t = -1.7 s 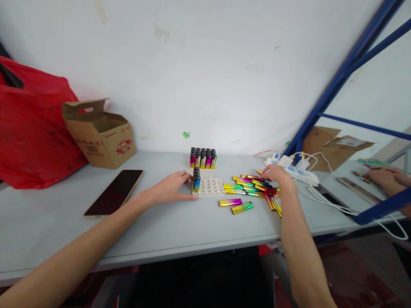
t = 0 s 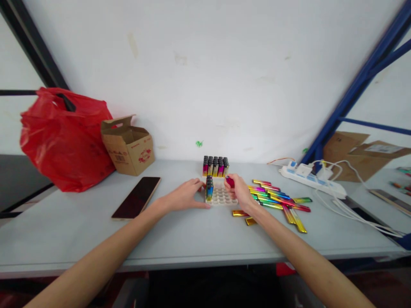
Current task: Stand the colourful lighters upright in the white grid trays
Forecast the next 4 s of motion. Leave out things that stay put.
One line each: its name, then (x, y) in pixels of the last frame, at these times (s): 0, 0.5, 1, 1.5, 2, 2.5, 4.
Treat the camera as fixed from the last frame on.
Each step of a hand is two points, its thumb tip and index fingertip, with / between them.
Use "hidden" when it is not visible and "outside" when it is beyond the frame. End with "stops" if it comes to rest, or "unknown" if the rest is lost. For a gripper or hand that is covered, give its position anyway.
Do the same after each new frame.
magenta and gold lighter: (230, 182) (228, 183) (220, 191) (211, 197) (206, 195) stops
green and gold lighter: (251, 221) (251, 221) (251, 221) (251, 221) (251, 221) (251, 221) (232, 176)
right hand: (226, 174)/(230, 187) (224, 173)/(228, 189) (216, 184)/(216, 186) (212, 194)/(212, 195) (232, 179)/(231, 179) (277, 207)/(273, 203) (223, 172)/(229, 184)

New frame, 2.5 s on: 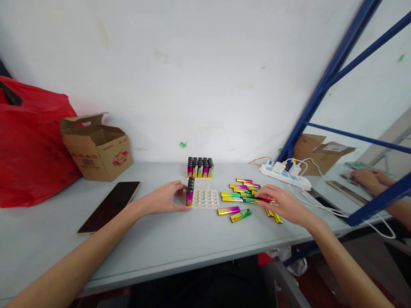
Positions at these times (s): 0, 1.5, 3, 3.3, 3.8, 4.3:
green and gold lighter: (240, 216) (216, 176) (198, 184) stops
right hand: (258, 202)/(254, 199) (208, 173)/(214, 185) (197, 190)/(201, 191) (228, 177)/(226, 178) (236, 201)/(234, 196) (232, 194)/(231, 190)

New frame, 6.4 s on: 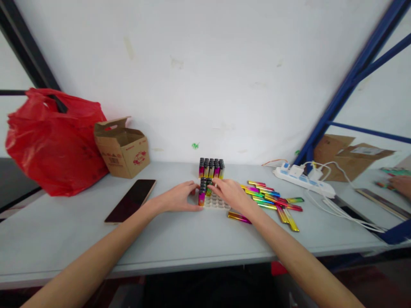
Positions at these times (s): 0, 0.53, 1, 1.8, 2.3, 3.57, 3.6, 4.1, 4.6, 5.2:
silver and gold lighter: hidden (290, 219) (290, 219) (274, 184) (227, 178) (208, 192) stops
red and gold lighter: hidden (268, 202) (268, 202) (268, 202) (268, 202) (268, 202) (268, 202) (269, 199) (254, 168) (233, 170)
right hand: (208, 188)/(213, 190) (278, 197)/(275, 197) (293, 216)/(291, 213) (270, 184)/(271, 190) (220, 177)/(228, 188) (206, 192)/(212, 193) (206, 192)/(212, 193) (264, 199)/(267, 198) (252, 170)/(252, 166) (230, 168)/(227, 177)

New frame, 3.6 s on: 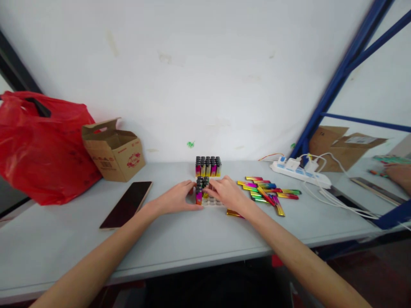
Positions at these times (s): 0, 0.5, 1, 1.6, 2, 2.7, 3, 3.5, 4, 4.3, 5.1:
red and gold lighter: (266, 196) (267, 194) (251, 164) (229, 167) (226, 179) (224, 180) (219, 195) (207, 195) stops
blue and gold lighter: hidden hidden hidden hidden hidden hidden (270, 187) (270, 187) (270, 187) (271, 187) (274, 176)
right hand: (204, 191)/(210, 191) (262, 194)/(265, 193) (248, 166)/(249, 162) (226, 165)/(224, 174) (217, 176)/(226, 187) (216, 177)/(221, 185) (210, 188)/(216, 194) (204, 193)/(210, 194) (245, 174)/(245, 177) (265, 180)/(261, 180) (273, 169)/(270, 169)

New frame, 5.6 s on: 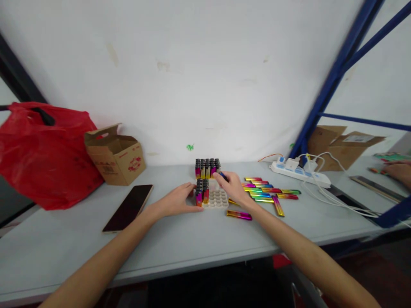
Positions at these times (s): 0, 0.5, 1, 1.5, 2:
blue and gold lighter: (223, 176) (221, 185) (225, 184) (214, 197) (207, 197)
right hand: (214, 172)/(223, 184) (211, 183)/(221, 193) (217, 182)/(223, 191) (210, 192)/(215, 196) (204, 198)/(215, 198)

